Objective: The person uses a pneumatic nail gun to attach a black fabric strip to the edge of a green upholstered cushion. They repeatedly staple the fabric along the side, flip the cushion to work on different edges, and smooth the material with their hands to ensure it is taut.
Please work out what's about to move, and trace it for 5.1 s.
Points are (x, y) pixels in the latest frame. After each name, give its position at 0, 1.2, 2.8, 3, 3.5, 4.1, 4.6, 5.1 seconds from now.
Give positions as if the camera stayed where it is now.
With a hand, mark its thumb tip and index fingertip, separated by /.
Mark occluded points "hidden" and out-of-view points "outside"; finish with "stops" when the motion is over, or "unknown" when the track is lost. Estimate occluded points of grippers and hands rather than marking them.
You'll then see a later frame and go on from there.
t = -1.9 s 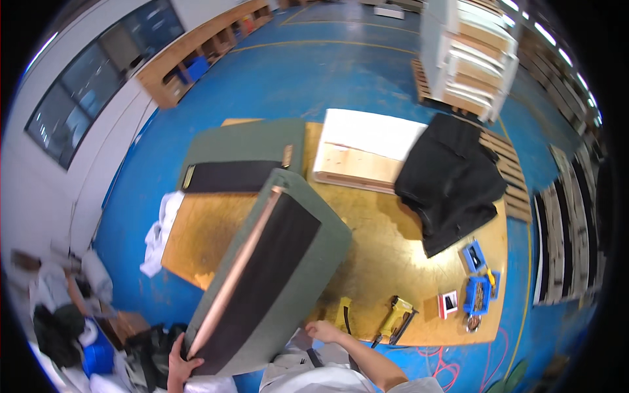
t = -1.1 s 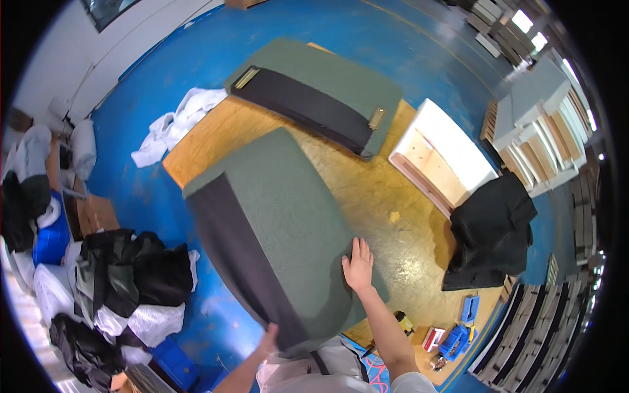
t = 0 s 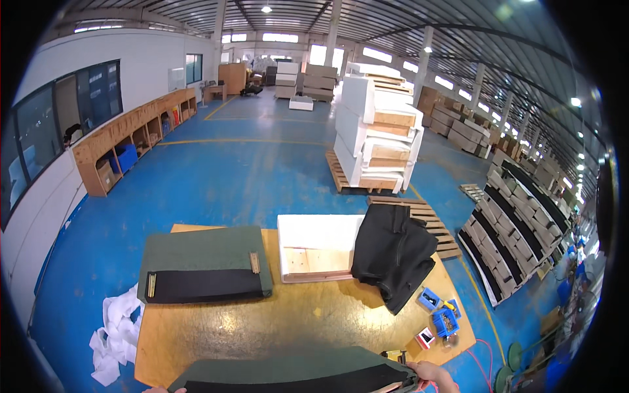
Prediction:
green upholstered cushion with black fabric strip: (295, 373) (294, 380) (317, 383) (319, 382) (308, 387) (299, 389) (312, 380) (292, 379)
yellow pneumatic nail gun: (395, 357) hidden outside outside outside outside (368, 339) (351, 350)
left hand: (185, 390)/outside outside outside/(304, 390) outside/(309, 388) outside/(309, 390) outside outside/(310, 377) outside/(218, 384)
right hand: (408, 364)/(410, 381) outside outside outside outside outside (361, 365)/(368, 342) (346, 373)/(351, 356)

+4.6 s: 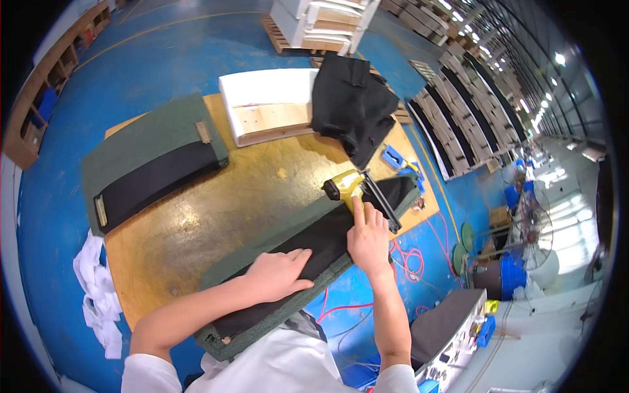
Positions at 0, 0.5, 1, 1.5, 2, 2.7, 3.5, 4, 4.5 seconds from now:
green upholstered cushion with black fabric strip: (310, 253) (287, 259) (263, 257) (262, 252) (272, 247) (270, 259) (263, 256) (272, 255) (312, 238)
yellow pneumatic nail gun: (358, 194) (344, 208) (328, 199) (326, 193) (326, 193) (348, 193) (246, 351) (259, 345) (342, 291)
left hand: (309, 287)/(305, 251) (223, 319)/(210, 298) (195, 303)/(195, 280) (193, 304)/(195, 283) (204, 315)/(215, 296) (231, 326)/(226, 299) (234, 337)/(221, 300) (233, 341)/(223, 307) (291, 250)/(296, 235)
right hand: (357, 226)/(361, 197) (343, 238)/(347, 216) (310, 243)/(307, 226) (202, 301)/(192, 288) (228, 319)/(219, 312) (356, 224)/(360, 187) (276, 369)/(260, 338) (284, 364)/(270, 331) (331, 311)/(331, 309)

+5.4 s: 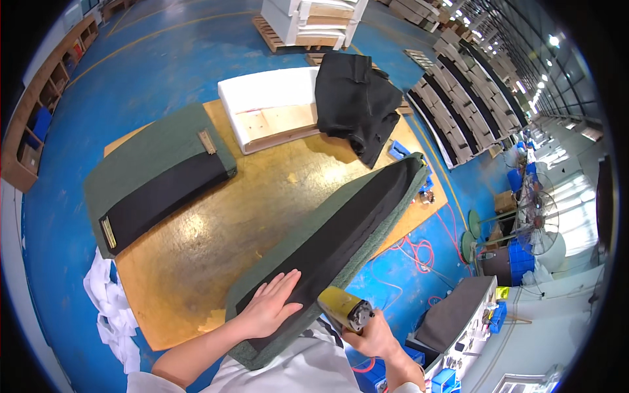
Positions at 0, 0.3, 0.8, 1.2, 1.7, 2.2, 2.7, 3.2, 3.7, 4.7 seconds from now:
green upholstered cushion with black fabric strip: (329, 251) (324, 255) (319, 261) (320, 270) (345, 250) (354, 253) (369, 229) (281, 285) (228, 355) (266, 318)
yellow pneumatic nail gun: (344, 309) (320, 336) (294, 370) (356, 348) (376, 268) hidden hidden hidden (361, 229) (372, 219)
left hand: (299, 307)/(296, 273) (285, 327)/(280, 287) (262, 356)/(260, 312) (276, 374)/(253, 335) (260, 343)/(254, 333) (356, 323)/(336, 292) (346, 318)/(342, 282) (262, 360)/(247, 323) (356, 299)/(337, 277) (378, 254)/(370, 257)
right hand: (347, 334)/(345, 326) (327, 358)/(322, 328) (310, 384)/(300, 355) (354, 369)/(347, 340) (381, 302)/(381, 300) (378, 265)/(373, 260) (362, 255)/(364, 255) (358, 247)/(357, 244) (358, 222)/(346, 218) (367, 249)/(364, 249)

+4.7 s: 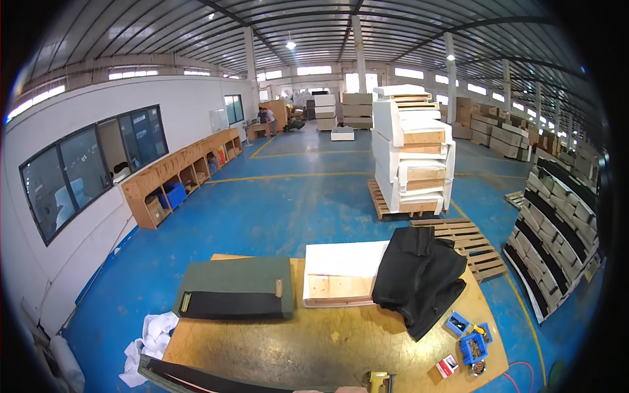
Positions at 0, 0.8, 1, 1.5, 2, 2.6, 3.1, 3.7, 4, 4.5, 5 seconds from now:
green upholstered cushion with black fabric strip: (221, 382) (245, 385) (261, 388) outside (316, 392) outside outside outside outside outside outside
yellow pneumatic nail gun: (380, 382) (380, 382) (380, 382) (380, 382) (377, 387) outside outside outside outside outside outside
right hand: outside outside outside outside (366, 392)/(378, 390) outside outside outside outside outside outside

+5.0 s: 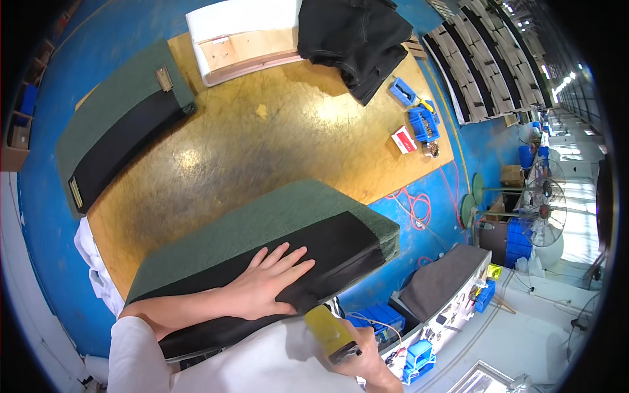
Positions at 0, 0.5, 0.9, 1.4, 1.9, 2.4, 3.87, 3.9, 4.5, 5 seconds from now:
green upholstered cushion with black fabric strip: (265, 260) (269, 261) (256, 266) (257, 278) (208, 223) (227, 245) (212, 239) (216, 235) (212, 193) (212, 195)
yellow pneumatic nail gun: (331, 334) (343, 352) (437, 243) (351, 163) stops
left hand: (289, 312)/(309, 262) (274, 325)/(303, 268) (213, 285)/(209, 257) (150, 310)/(161, 320) (111, 319)/(119, 299) (104, 330)/(105, 305) (107, 280)/(112, 265) (114, 274)/(119, 259) (156, 255)/(144, 256) (157, 258)/(139, 261)
right hand: (322, 351)/(328, 323) (330, 368)/(335, 333) (425, 259)/(426, 252) (345, 189)/(342, 197) (360, 110)/(339, 106) (378, 152)/(352, 148) (381, 152)/(363, 143) (377, 151)/(359, 142) (320, 187)/(328, 175) (310, 202)/(318, 183)

